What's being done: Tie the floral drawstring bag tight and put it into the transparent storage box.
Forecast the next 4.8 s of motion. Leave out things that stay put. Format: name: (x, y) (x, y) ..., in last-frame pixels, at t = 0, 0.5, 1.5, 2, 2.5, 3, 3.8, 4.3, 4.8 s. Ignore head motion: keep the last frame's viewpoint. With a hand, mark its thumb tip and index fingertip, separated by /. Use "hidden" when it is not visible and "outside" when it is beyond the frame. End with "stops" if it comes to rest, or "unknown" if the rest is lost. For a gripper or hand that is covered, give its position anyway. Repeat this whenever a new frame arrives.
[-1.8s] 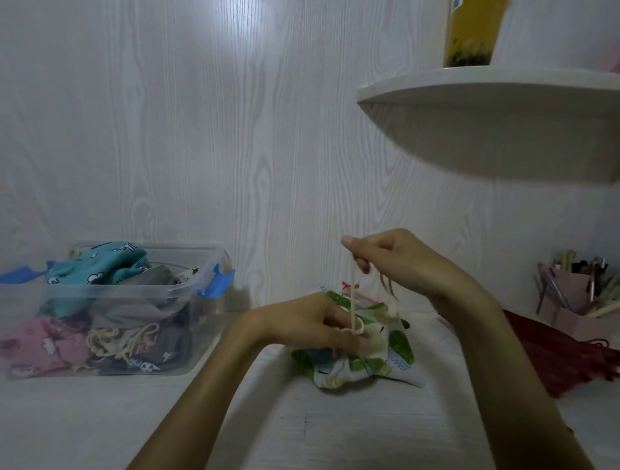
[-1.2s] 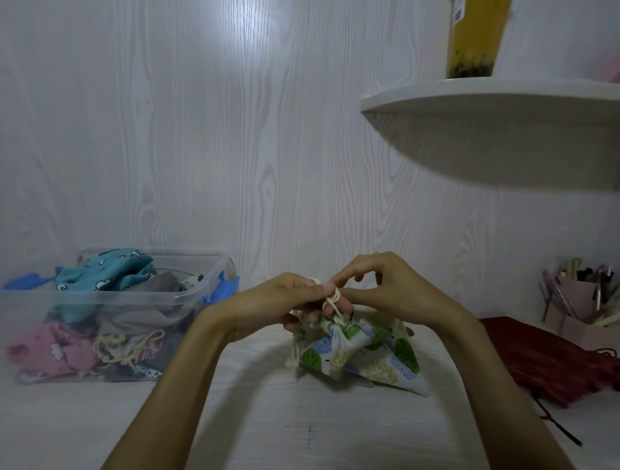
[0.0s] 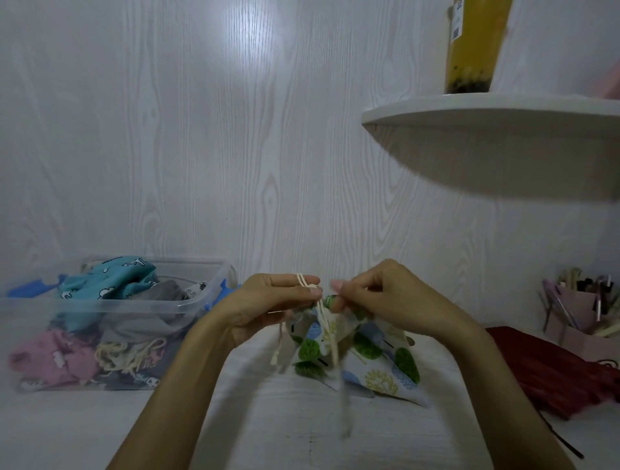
floral drawstring bag: (360, 356) (359, 356) (356, 356) (357, 355) (354, 347) (350, 344) (359, 356) (357, 357) (350, 325)
left hand: (320, 294)/(324, 282) (321, 305)/(328, 290) (329, 289)/(322, 286) (323, 291)/(328, 287) (308, 267)/(314, 275) (307, 264)/(314, 276) (315, 303)/(309, 317) (346, 361)/(310, 313) (342, 310)/(328, 299)
right hand: (329, 282)/(329, 306) (323, 298)/(316, 299) (332, 299)/(315, 292) (332, 291)/(322, 295) (348, 274)/(351, 292) (341, 275)/(336, 293) (349, 295)/(377, 309) (351, 345)/(372, 339) (357, 310)/(354, 293)

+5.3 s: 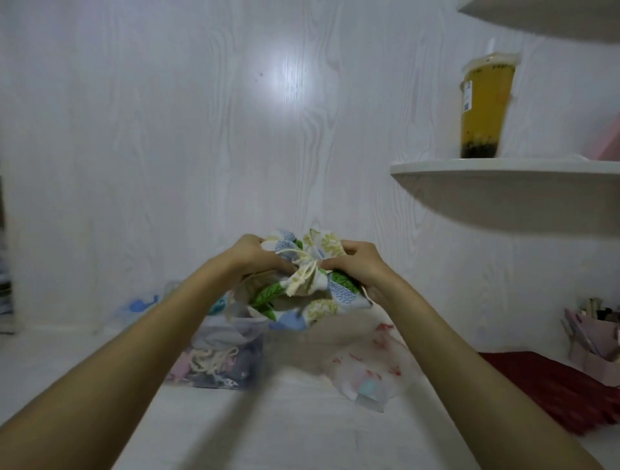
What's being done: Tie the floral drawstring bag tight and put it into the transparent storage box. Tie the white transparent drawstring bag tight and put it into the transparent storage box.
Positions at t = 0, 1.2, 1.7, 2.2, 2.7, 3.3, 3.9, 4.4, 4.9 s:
floral drawstring bag: (308, 281) (232, 306) (245, 306) (224, 302) stops
white translucent drawstring bag with red cord: (368, 366) (368, 366) (368, 366) (387, 364) (370, 386) (378, 378) (374, 379) (379, 374) (371, 375)
left hand: (297, 269)/(286, 259) (212, 316)/(210, 322) (235, 287)/(239, 273) (378, 389)/(378, 367) (361, 397)/(351, 394) (343, 413)/(335, 396) (331, 393)/(331, 399) (323, 371)/(317, 371) (297, 375)/(303, 388)
right hand: (317, 266)/(318, 255) (247, 311)/(259, 322) (278, 316)/(280, 305) (398, 379)/(392, 384) (414, 394)/(394, 392) (407, 414)/(410, 415) (408, 411)/(404, 410) (450, 364)/(452, 373) (445, 373)/(450, 390)

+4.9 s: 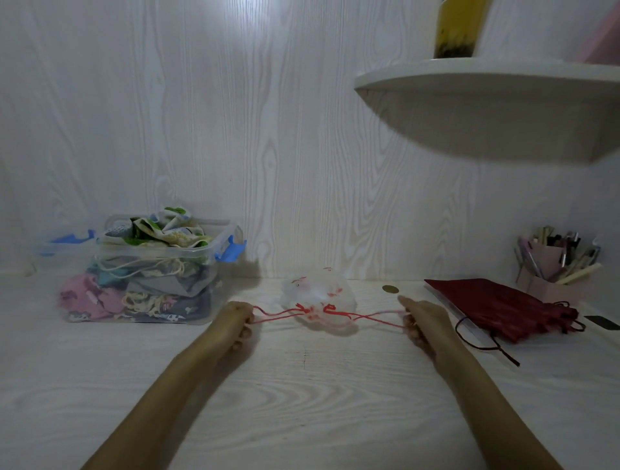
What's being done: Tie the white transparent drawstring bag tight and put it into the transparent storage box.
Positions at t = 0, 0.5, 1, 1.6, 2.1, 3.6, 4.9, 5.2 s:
white translucent drawstring bag with red cord: (320, 298) (319, 297) (317, 296) (325, 293) (325, 290) (302, 301) (305, 295) (299, 288)
left hand: (249, 305)/(254, 316) (305, 333)/(293, 318) (274, 306)/(275, 332) (230, 312)/(230, 328) (314, 339)/(330, 340) (320, 262)/(328, 271) (317, 247)/(326, 259) (306, 248)/(313, 246)
right hand: (399, 298)/(402, 312) (349, 327)/(349, 321) (374, 297)/(382, 320) (382, 312)/(386, 335) (351, 307)/(355, 297) (334, 245)/(353, 265) (325, 263)/(322, 264) (331, 256)/(324, 269)

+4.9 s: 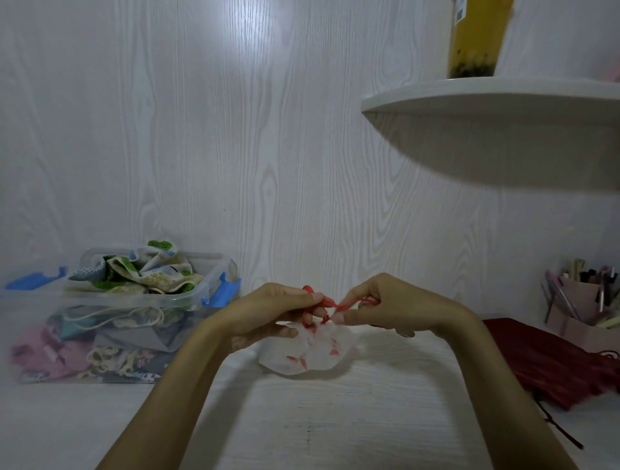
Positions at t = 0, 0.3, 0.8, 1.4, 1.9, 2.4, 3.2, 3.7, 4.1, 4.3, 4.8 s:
white translucent drawstring bag with red cord: (308, 347) (301, 339) (303, 340) (325, 339) (328, 328) (315, 330) (306, 348) (322, 377) (341, 391) (336, 375) (337, 358)
left hand: (323, 294)/(334, 307) (310, 294)/(318, 291) (318, 305)/(323, 298) (317, 278)/(317, 265) (308, 264)/(316, 258) (279, 250)/(293, 252) (276, 263)/(289, 273) (331, 310)/(344, 321) (359, 328)/(366, 352) (338, 305)/(338, 333) (326, 292)/(339, 314)
right hand: (334, 316)/(330, 315) (342, 309)/(333, 325) (317, 311)/(308, 306) (317, 285)/(313, 289) (346, 268)/(354, 281) (391, 228)/(397, 240) (312, 306)/(318, 318) (347, 291)/(348, 304) (356, 238)/(343, 249) (363, 280)/(353, 271) (340, 310)/(344, 316)

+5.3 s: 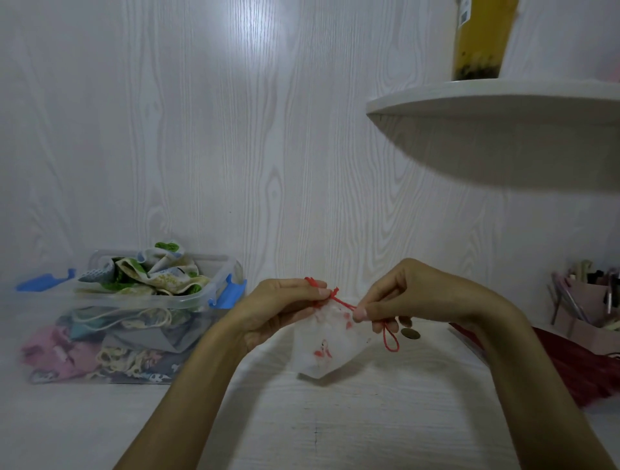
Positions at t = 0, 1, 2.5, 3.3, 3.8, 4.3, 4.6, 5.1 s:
white translucent drawstring bag with red cord: (331, 341) (347, 348) (332, 351) (335, 380) (341, 414) (294, 318) (153, 220) (120, 271)
left hand: (327, 295)/(332, 290) (334, 294)/(330, 276) (303, 271)/(305, 272) (310, 302)/(314, 294) (340, 360)/(305, 356) (285, 311)/(270, 301) (154, 222)/(140, 197) (102, 270)/(118, 261)
right hand: (355, 315)/(352, 321) (329, 292)/(325, 298) (345, 282)/(345, 288) (345, 326)/(340, 334) (340, 356)/(375, 390) (296, 313)/(328, 281) (162, 224)/(213, 192) (144, 272)/(144, 239)

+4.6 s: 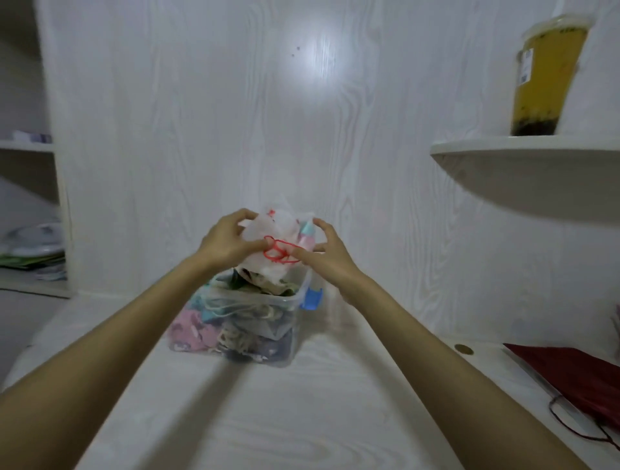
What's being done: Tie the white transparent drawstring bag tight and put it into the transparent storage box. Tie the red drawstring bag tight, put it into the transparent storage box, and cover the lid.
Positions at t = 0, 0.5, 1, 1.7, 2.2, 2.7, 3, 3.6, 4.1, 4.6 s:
white translucent drawstring bag with red cord: (281, 242) (240, 275) (232, 283) (201, 273) stops
red satin drawstring bag: (576, 380) (576, 380) (576, 380) (576, 380) (600, 382) (500, 369) (510, 371) (449, 287) (387, 395) (390, 395)
left hand: (278, 243)/(266, 224) (225, 273)/(233, 267) (221, 281)/(212, 285) (423, 342)/(440, 334) (601, 415)/(587, 392) (484, 396)/(481, 388) (505, 397)/(502, 396) (424, 282)/(429, 280) (296, 389)/(303, 379) (316, 389)/(312, 401)
right hand: (284, 245)/(311, 221) (254, 276)/(251, 251) (250, 286)/(241, 275) (504, 380)/(485, 380) outside/(613, 396) (532, 407)/(520, 368) (555, 404)/(531, 390) (498, 296)/(475, 281) (474, 379)/(459, 374) (463, 426)/(459, 426)

